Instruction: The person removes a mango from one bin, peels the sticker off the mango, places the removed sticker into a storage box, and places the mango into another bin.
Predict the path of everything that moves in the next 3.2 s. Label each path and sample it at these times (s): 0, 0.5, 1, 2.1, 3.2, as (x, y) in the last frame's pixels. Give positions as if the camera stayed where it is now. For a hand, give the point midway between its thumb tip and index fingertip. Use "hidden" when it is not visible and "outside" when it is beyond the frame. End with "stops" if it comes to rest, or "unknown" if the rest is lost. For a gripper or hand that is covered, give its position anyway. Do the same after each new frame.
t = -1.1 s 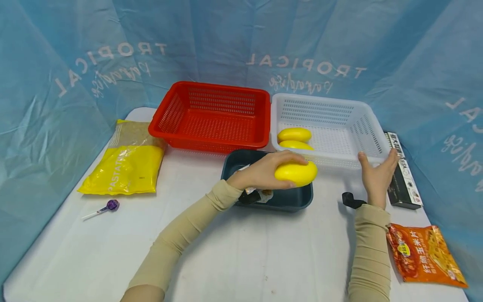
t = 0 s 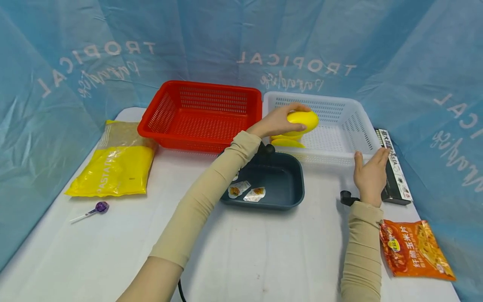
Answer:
yellow mango: (300, 122) (298, 109) (291, 108) (290, 116) (292, 119)
left hand: (301, 120) (299, 104) (293, 106) (289, 111) (287, 117)

